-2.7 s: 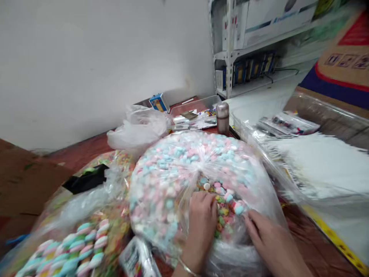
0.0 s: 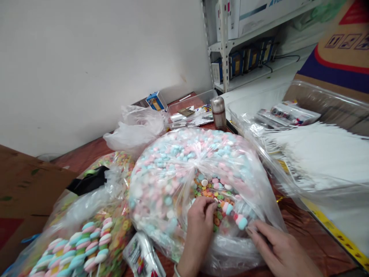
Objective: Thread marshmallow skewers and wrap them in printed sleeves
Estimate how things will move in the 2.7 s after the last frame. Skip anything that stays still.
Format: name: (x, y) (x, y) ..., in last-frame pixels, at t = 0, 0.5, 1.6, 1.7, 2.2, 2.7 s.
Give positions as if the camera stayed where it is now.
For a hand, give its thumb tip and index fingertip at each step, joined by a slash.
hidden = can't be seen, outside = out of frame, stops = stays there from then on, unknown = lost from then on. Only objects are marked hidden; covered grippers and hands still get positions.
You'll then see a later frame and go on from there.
marshmallow and candy ring skewer: (234, 215) (232, 216) (214, 214) (207, 206) (215, 177) (219, 176)
left hand: (215, 204)/(218, 205) (214, 198)/(215, 203) (202, 197)/(214, 208) (195, 194)/(207, 196) (203, 185)/(204, 188) (198, 176)/(201, 173)
right hand: (249, 231)/(253, 245) (249, 233)/(250, 248) (218, 224)/(209, 216) (217, 216)/(210, 215) (216, 187)/(213, 184) (220, 186)/(217, 187)

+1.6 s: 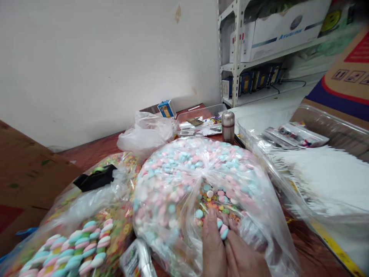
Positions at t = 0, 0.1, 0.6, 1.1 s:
marshmallow and candy ring skewer: (221, 228) (214, 218) (222, 188) (227, 188)
left hand: (211, 207)/(222, 221) (203, 203)/(215, 208) (209, 196)/(211, 198) (206, 186)/(209, 183)
right hand: (225, 239)/(214, 230) (224, 230)/(215, 229) (223, 199)/(220, 195) (228, 199)/(224, 200)

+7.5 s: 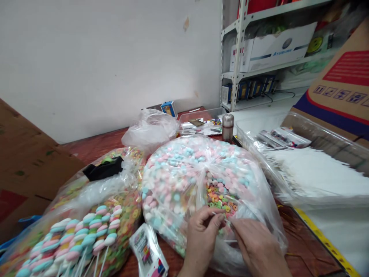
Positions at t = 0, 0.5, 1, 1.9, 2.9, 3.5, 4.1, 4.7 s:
white skewer stick: (227, 220) (225, 211) (228, 181) (231, 187) (238, 196) (229, 208) (230, 211) (229, 204)
pink and white marshmallow: hidden hidden hidden (227, 192) (226, 199) (216, 194) (220, 198) (227, 201)
left hand: (222, 214)/(224, 214) (223, 208)/(225, 208) (214, 189)/(220, 185) (226, 197)/(230, 194) (230, 207)/(230, 197) (219, 196)/(215, 192) (221, 202)/(221, 198) (218, 216)/(216, 198)
right hand: (235, 229)/(228, 224) (235, 227)/(225, 219) (233, 186)/(228, 186) (234, 188)/(230, 183) (231, 198)/(229, 206) (241, 225)/(236, 226) (238, 225)/(233, 223) (232, 212)/(230, 212)

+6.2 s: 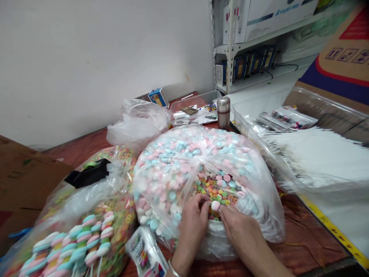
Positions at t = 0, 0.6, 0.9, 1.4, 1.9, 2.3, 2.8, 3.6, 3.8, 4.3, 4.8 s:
white skewer stick: (219, 209) (216, 200) (220, 204) (227, 209) (224, 180) (205, 170) (212, 179) (216, 180) (213, 193) (215, 197) (216, 196)
pink and white marshmallow: (216, 205) (213, 199) (215, 201) (222, 204) (221, 176) (201, 167) (209, 176) (221, 185) (220, 202) (222, 204) (220, 200)
red candy ring: hidden hidden (207, 195) (219, 202) (218, 173) (198, 165) (206, 173) (218, 181) (217, 198) hidden hidden
left hand: (208, 202)/(212, 203) (203, 198)/(208, 198) (207, 194)/(203, 191) (218, 198)/(221, 199) (205, 179)/(210, 177) (198, 177)/(201, 176) (206, 183)/(205, 184) (205, 184)/(204, 182) (204, 182)/(203, 178) (208, 185)/(205, 179) (210, 188)/(210, 182)
right hand: (224, 213)/(223, 218) (225, 205)/(220, 209) (229, 214)/(218, 209) (233, 216)/(226, 220) (225, 183)/(220, 185) (199, 169)/(202, 166) (211, 184)/(209, 184) (223, 195)/(219, 199) (226, 214)/(226, 225) (225, 214)/(228, 227) (221, 207)/(222, 221)

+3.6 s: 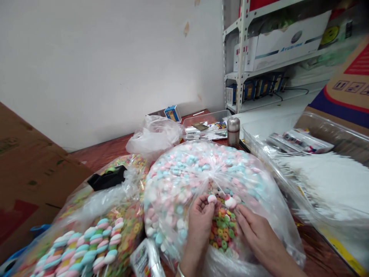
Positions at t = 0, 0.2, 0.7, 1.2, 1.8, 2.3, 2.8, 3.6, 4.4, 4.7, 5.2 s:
white skewer stick: (225, 196) (222, 210) (224, 215) (225, 214) (233, 207) (239, 214) (237, 211) (238, 215) (239, 214) (233, 213) (229, 218)
pink and white marshmallow: (231, 202) (229, 221) (231, 223) (229, 218) (237, 201) (238, 214) (237, 211) (238, 215) (239, 214) (233, 213) (228, 217)
pink, white and blue marshmallow: (212, 199) (211, 197) (213, 199) (217, 201) (228, 197) (231, 210) (228, 204) (230, 208) (230, 206) (225, 203) (223, 209)
red candy ring: (228, 198) (226, 216) hidden hidden hidden hidden hidden hidden hidden hidden hidden
yellow candy ring: hidden hidden hidden hidden hidden hidden hidden hidden (226, 199) (221, 199) (231, 189)
left hand: (214, 200)/(213, 198) (214, 197)/(212, 193) (217, 201)/(214, 194) (220, 205)/(219, 199) (203, 204)/(208, 199) (215, 201)/(218, 199) (215, 198)/(218, 197) (211, 194)/(216, 193) (223, 196)/(221, 198) (218, 191)/(224, 193) (219, 196)/(223, 204)
right hand: (232, 213)/(228, 217) (236, 234)/(235, 247) (234, 234)/(238, 249) (230, 226)/(230, 243) (242, 209)/(243, 220) (248, 223)/(247, 229) (245, 221)/(245, 226) (247, 223)/(244, 228) (248, 224)/(242, 226) (246, 227)/(232, 217) (240, 231)/(233, 231)

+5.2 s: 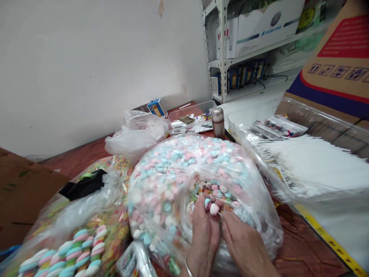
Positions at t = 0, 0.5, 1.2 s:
white skewer stick: (215, 210) (234, 185) (241, 193)
pink and white marshmallow: (214, 209) (233, 183) (240, 192)
pink, white and blue marshmallow: (208, 203) (227, 177) (234, 184)
yellow candy ring: (216, 182) (224, 173) (231, 179)
left hand: (203, 191)/(208, 198) (223, 188)/(224, 188) (223, 192)/(225, 186)
right hand: (226, 222)/(219, 223) (234, 190)/(230, 193) (241, 198)/(237, 197)

